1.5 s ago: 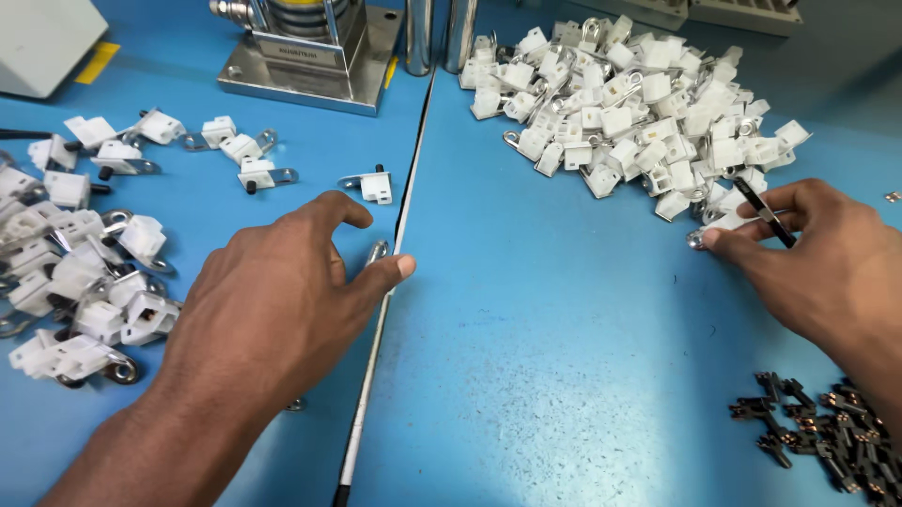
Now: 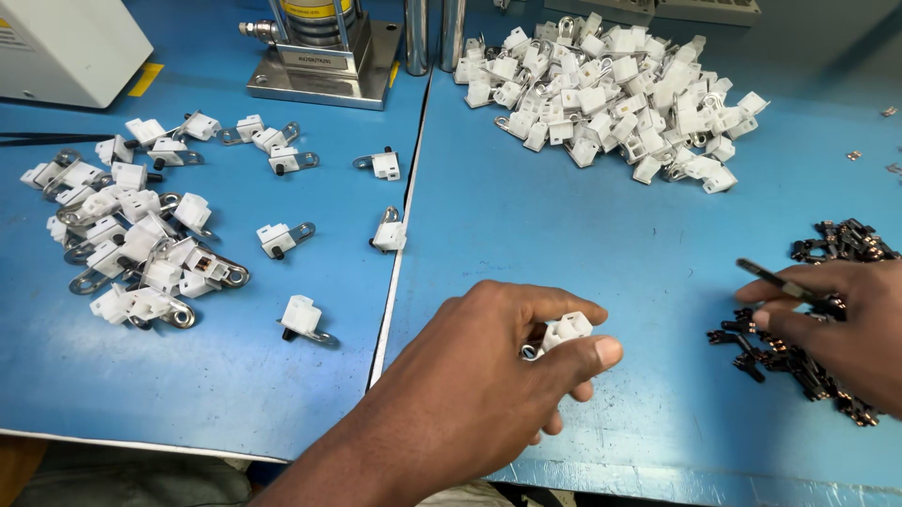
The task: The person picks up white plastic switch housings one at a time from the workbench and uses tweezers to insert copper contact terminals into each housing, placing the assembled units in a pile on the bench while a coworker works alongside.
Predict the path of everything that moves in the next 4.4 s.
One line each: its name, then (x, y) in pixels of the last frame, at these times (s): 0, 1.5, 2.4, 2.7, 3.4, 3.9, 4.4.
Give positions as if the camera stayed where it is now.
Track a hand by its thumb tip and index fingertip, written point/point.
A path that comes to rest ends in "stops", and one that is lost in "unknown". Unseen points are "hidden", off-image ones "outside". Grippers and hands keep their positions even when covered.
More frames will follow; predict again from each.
black tweezers: (789, 287) (705, 233) (710, 216) (695, 270) (679, 327) (853, 189) (738, 205)
white switch housing: (564, 332) (581, 267) (573, 281) (465, 281) (376, 258) stops
white switch housing: hidden hidden hidden hidden (566, 317) (590, 286) (581, 252)
black and copper contact terminal: hidden hidden hidden hidden hidden (746, 257) (722, 258)
left hand: (609, 349)/(585, 333) (614, 299)/(606, 282) (612, 311)/(618, 298) (505, 306)/(481, 337) (605, 327)/(599, 358) (613, 329)/(593, 320) (633, 272)/(622, 249)
right hand: (763, 319)/(761, 303) (660, 267)/(674, 254) (664, 205)/(619, 207) (699, 146)/(714, 156) (644, 369)/(639, 343) (752, 265)/(768, 278) (659, 254)/(673, 275)

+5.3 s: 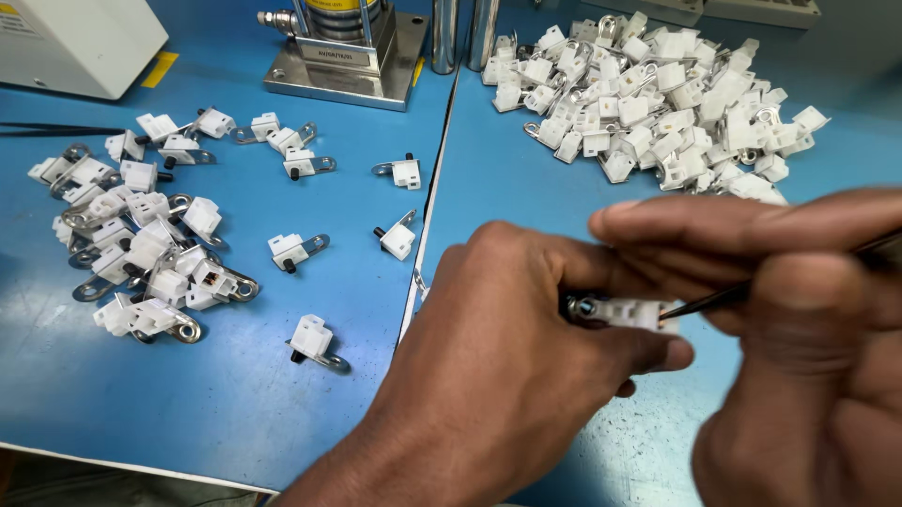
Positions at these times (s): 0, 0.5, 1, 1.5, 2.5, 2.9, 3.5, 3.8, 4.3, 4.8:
black tweezers: (754, 286) (705, 224) (651, 173) (791, 373) (825, 340) (803, 281) (810, 231) (855, 240) (625, 170) (665, 334)
white switch housing: (630, 313) (507, 294) (466, 270) (427, 248) stops
white switch housing: hidden hidden (615, 178) (627, 418) (638, 338) (641, 319) (659, 328) (665, 341) (469, 321) hidden
white switch housing: hidden hidden hidden hidden hidden hidden hidden hidden (612, 176) (541, 287)
black and copper contact terminal: hidden hidden hidden hidden hidden (668, 293) (680, 313) hidden hidden hidden
left hand: (702, 349)/(676, 300) (530, 343)/(506, 348) (556, 272)/(526, 223) (660, 442)/(635, 425) (663, 376)/(631, 345) (689, 351)/(658, 324) (689, 363)/(665, 334) (706, 367)/(690, 332) (499, 353)/(475, 344) (614, 286)/(614, 315)
right hand: (799, 158)/(676, 167) (692, 165)/(699, 153) (604, 195)/(644, 210) (743, 398)/(753, 362) (769, 373)/(791, 364) (705, 299)/(714, 280) outside/(839, 150) (775, 211)/(733, 196) (601, 195)/(638, 167) (625, 373)/(622, 298)

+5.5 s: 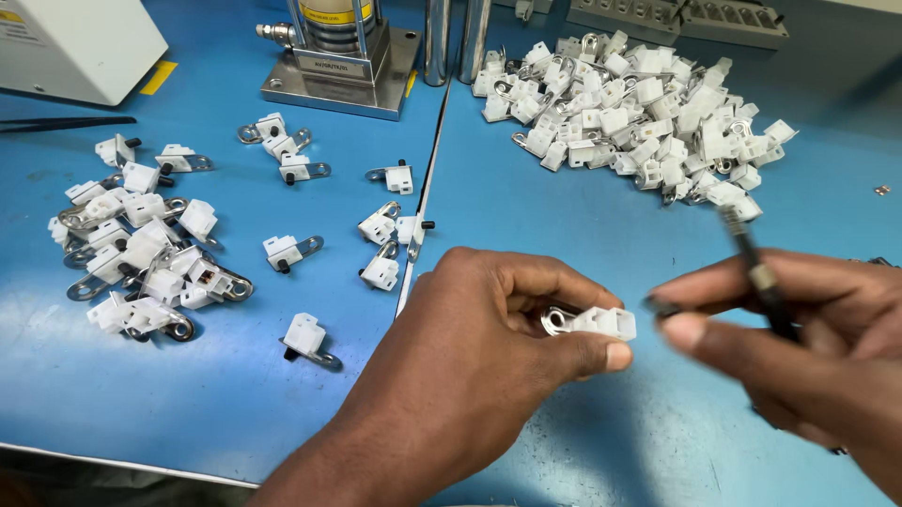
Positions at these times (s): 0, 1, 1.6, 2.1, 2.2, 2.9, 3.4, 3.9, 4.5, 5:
black tweezers: (761, 279) (773, 219) (665, 176) (610, 126) (612, 201) (768, 372) (796, 316) (859, 300) (678, 322) (712, 311)
white switch housing: (602, 324) (613, 334) (485, 313) (501, 310) (501, 310) (501, 310) (501, 310) (501, 310) hidden hidden
white switch housing: hidden hidden hidden (566, 151) (552, 226) (690, 415) (743, 492) (742, 506) (485, 417) (592, 381)
black and copper contact terminal: (662, 307) (639, 335) hidden hidden hidden hidden hidden hidden hidden hidden
black and copper contact terminal: hidden hidden hidden hidden hidden (728, 387) (675, 351) (711, 446) (553, 392) hidden
left hand: (615, 357)/(598, 338) (627, 383)/(604, 355) (515, 332)/(487, 360) (528, 235)/(483, 199) (547, 253)/(528, 234) (728, 459)/(671, 430) (747, 492)/(689, 485) outside/(692, 480) (546, 466)/(523, 417) (650, 416)/(632, 348)
right hand: (697, 336)/(703, 317) (796, 202)/(753, 200) (630, 169)/(626, 157) (580, 184)/(610, 185) (588, 242)/(600, 231) (734, 403)/(747, 387) (705, 388)/(724, 372) outside/(826, 203) (624, 239)/(567, 275) (803, 278)/(627, 280)

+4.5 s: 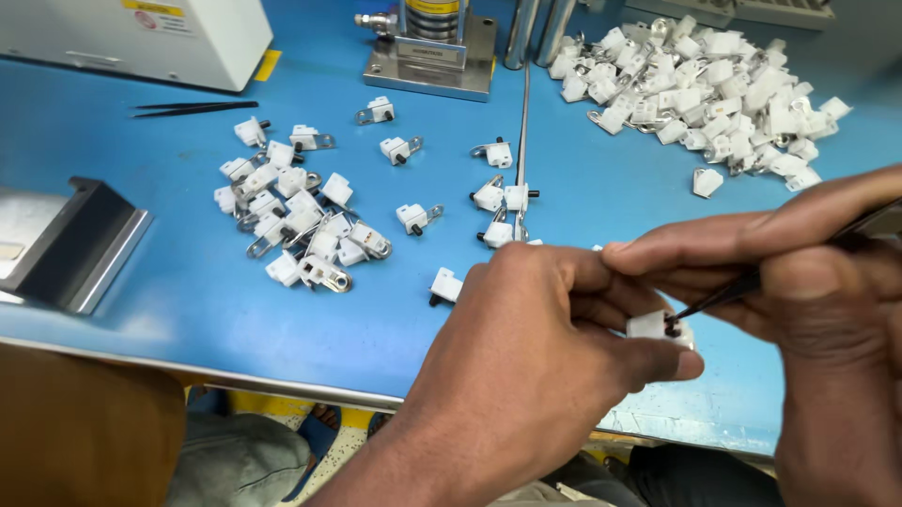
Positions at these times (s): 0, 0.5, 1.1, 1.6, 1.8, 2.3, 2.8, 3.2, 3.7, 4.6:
black tweezers: (775, 268) (816, 253) (565, 244) (741, 171) (716, 239) (819, 317) (766, 242) (725, 235) (837, 291) (751, 249)
white switch housing: hidden hidden (550, 243) (543, 240) (540, 239) (532, 236) stops
white switch housing: (657, 328) (769, 297) (519, 280) (519, 272) (518, 268) (517, 257) stops
white switch housing: hidden hidden hidden (705, 184) (647, 255) (732, 353) (706, 322) (626, 312) (706, 317) hidden
black and copper contact terminal: hidden hidden hidden hidden hidden (784, 331) (693, 290) (700, 296) (716, 308) (667, 246)
left hand: (699, 368)/(651, 344) (784, 327)/(749, 284) (530, 294)/(489, 283) (581, 270)/(560, 249) (669, 279)/(627, 215) (770, 383)/(721, 374) (722, 352)/(694, 324) (673, 346)/(671, 332) (751, 349)/(705, 320) (669, 249)/(659, 247)
right hand: (734, 198)/(659, 236) outside/(723, 235) (585, 278)/(572, 256) (687, 195)/(718, 206) (669, 266)/(689, 257) (786, 342)/(801, 332) (743, 300)/(746, 311) (659, 287)/(691, 299) (878, 171)/(823, 179) (689, 271)/(679, 259)

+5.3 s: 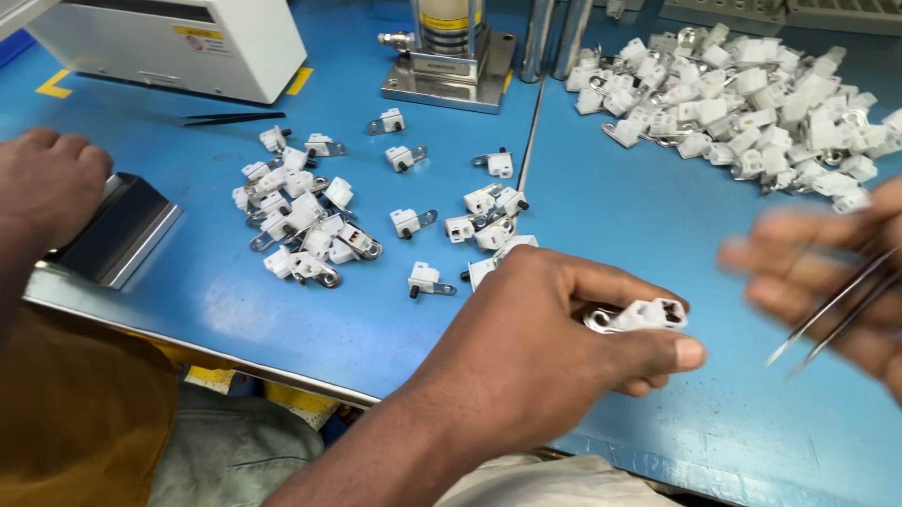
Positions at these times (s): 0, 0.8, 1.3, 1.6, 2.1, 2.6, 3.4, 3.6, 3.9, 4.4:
black tweezers: (839, 310) (790, 255) (822, 213) (764, 384) outside (877, 281) (853, 219) (832, 228) (819, 244) (824, 242)
white switch housing: (648, 315) (620, 310) (526, 286) (477, 273) stops
white switch housing: hidden hidden (768, 215) (637, 335) (650, 352) (688, 349) (697, 286) (697, 299) (707, 320) (730, 322)
black and copper contact terminal: hidden hidden hidden hidden hidden (830, 315) (728, 253) (726, 269) (714, 311) hidden
left hand: (695, 353)/(669, 330) (661, 332)/(613, 335) (544, 260)/(521, 217) (706, 302)/(671, 329) (683, 388)/(648, 378) (726, 392)/(683, 372) (735, 301)/(710, 285) (743, 332)/(710, 301) (744, 362)/(700, 333) (778, 368)/(714, 355)
right hand: (843, 204)/(782, 216) (827, 234)/(809, 228) (762, 238)/(775, 261) (706, 391)/(717, 369) (869, 381)/(887, 371) (821, 333)/(823, 338) (730, 267)/(733, 272) (728, 284)/(745, 275) (768, 326)/(772, 282) outside/(799, 165)

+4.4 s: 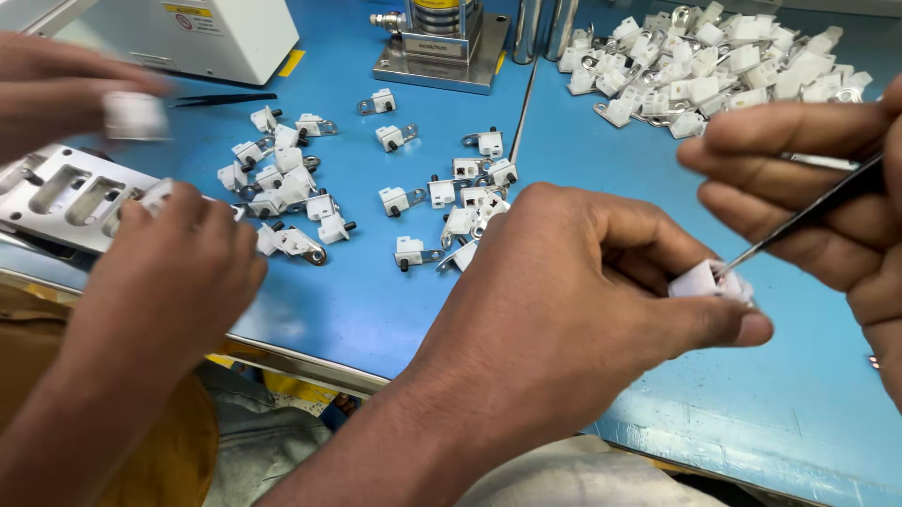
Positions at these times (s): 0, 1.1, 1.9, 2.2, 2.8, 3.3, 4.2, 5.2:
black tweezers: (810, 214) (785, 179) (899, 305) (898, 331) (829, 237) (810, 233) hidden outside
white switch housing: (708, 283) hidden (512, 263) stops
white switch housing: hidden (750, 171) (645, 306) (675, 315) (679, 295) (696, 305) (534, 288) (570, 264)
left hand: (756, 331)/(697, 323) (632, 299)/(615, 270) (656, 333)/(650, 324) (694, 345)/(688, 337) (727, 331)/(718, 316) (735, 352)/(714, 353) (570, 300)/(524, 300) (707, 376)/(667, 365)
right hand: outside/(788, 138) (746, 208)/(793, 212) (801, 357)/(810, 340) (841, 375)/(847, 374) (750, 304)/(749, 281) outside/(781, 166) unknown

